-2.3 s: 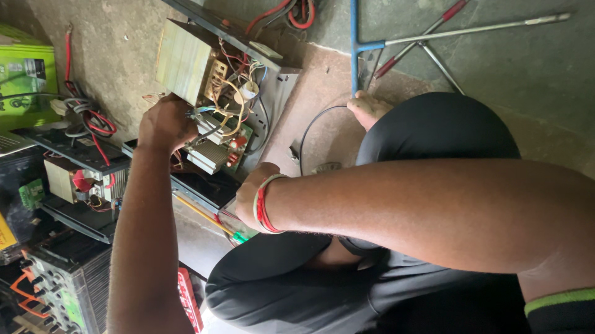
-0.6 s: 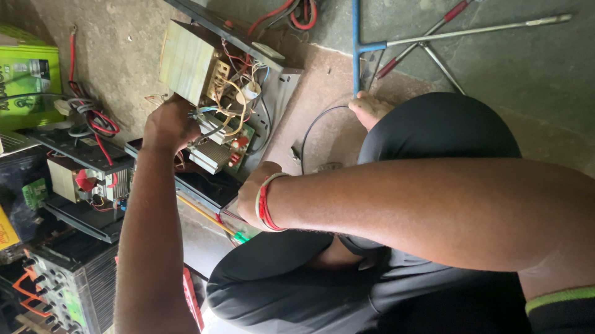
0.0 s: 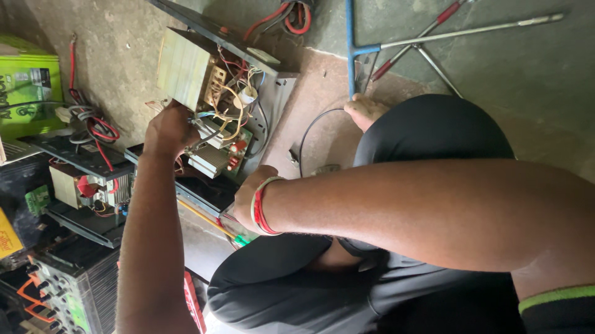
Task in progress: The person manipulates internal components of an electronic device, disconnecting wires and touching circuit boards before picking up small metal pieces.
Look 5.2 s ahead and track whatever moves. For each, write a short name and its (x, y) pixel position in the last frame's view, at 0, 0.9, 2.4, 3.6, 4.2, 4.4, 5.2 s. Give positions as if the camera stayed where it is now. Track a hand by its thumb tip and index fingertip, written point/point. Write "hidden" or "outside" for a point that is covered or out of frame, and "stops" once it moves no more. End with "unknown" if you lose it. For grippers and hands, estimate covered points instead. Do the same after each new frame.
small metal socket bit: hidden hidden hidden (140, 167) hidden hidden (154, 149)
left hand: (189, 129)/(187, 118) (192, 126)/(194, 113) (183, 213)/(160, 206) (177, 231)/(165, 226) (165, 213)/(143, 211) (155, 216)/(132, 216) (155, 132)/(147, 127)
right hand: (268, 218)/(257, 213) (268, 218)/(259, 214) outside (135, 170)/(137, 162) (181, 136)/(178, 132) (162, 164)/(160, 158) (303, 207)/(299, 193)

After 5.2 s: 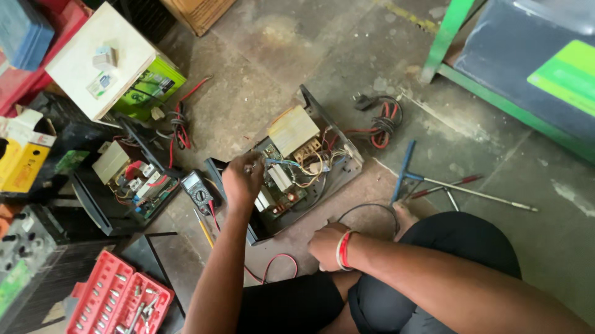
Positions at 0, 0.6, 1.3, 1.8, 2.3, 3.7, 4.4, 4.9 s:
left hand: (262, 159)/(257, 154) (273, 153)/(271, 149) (273, 153)/(269, 150) (275, 158)/(277, 151) (273, 158)/(271, 151) (270, 154)/(270, 153) (268, 157)/(268, 157) (267, 158)/(264, 154)
right hand: (324, 265)/(323, 255) (319, 263)/(319, 251) (316, 264)/(312, 248) (318, 266)/(313, 250) (318, 265)/(314, 249) (312, 267)/(309, 248) stops

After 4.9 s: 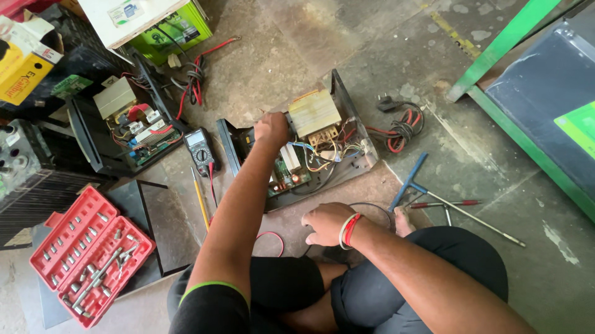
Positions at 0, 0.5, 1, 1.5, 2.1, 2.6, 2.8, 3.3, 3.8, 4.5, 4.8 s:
right hand: (310, 242)/(308, 226) (309, 242)/(308, 225) (309, 241)/(307, 224) (309, 243)/(307, 226) (308, 244)/(308, 226) (314, 243)/(316, 233) (315, 236)/(311, 229) (314, 225)/(307, 222) stops

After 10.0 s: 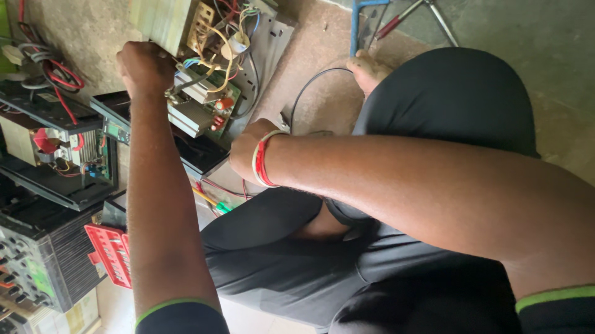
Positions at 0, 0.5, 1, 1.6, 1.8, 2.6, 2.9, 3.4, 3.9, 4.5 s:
small metal socket bit: hidden hidden hidden (162, 57) (148, 58) (196, 202) (201, 191) hidden hidden hidden
left hand: (162, 53)/(160, 54) (164, 57)/(165, 52) (163, 53)/(162, 55) (159, 57)/(160, 59) (158, 58)/(153, 50) (204, 216)/(196, 185) (140, 226)/(124, 210) (105, 217)/(105, 202) (101, 207)/(114, 187) (103, 206)/(102, 188)
right hand: (257, 167)/(255, 166) (257, 166)/(257, 166) (262, 165)/(260, 164) (261, 165)/(260, 165) (263, 166)/(261, 166) (209, 211)/(200, 202) (205, 195)/(198, 184) (208, 139)/(201, 128) (207, 131)/(200, 124) (204, 119)/(208, 101)

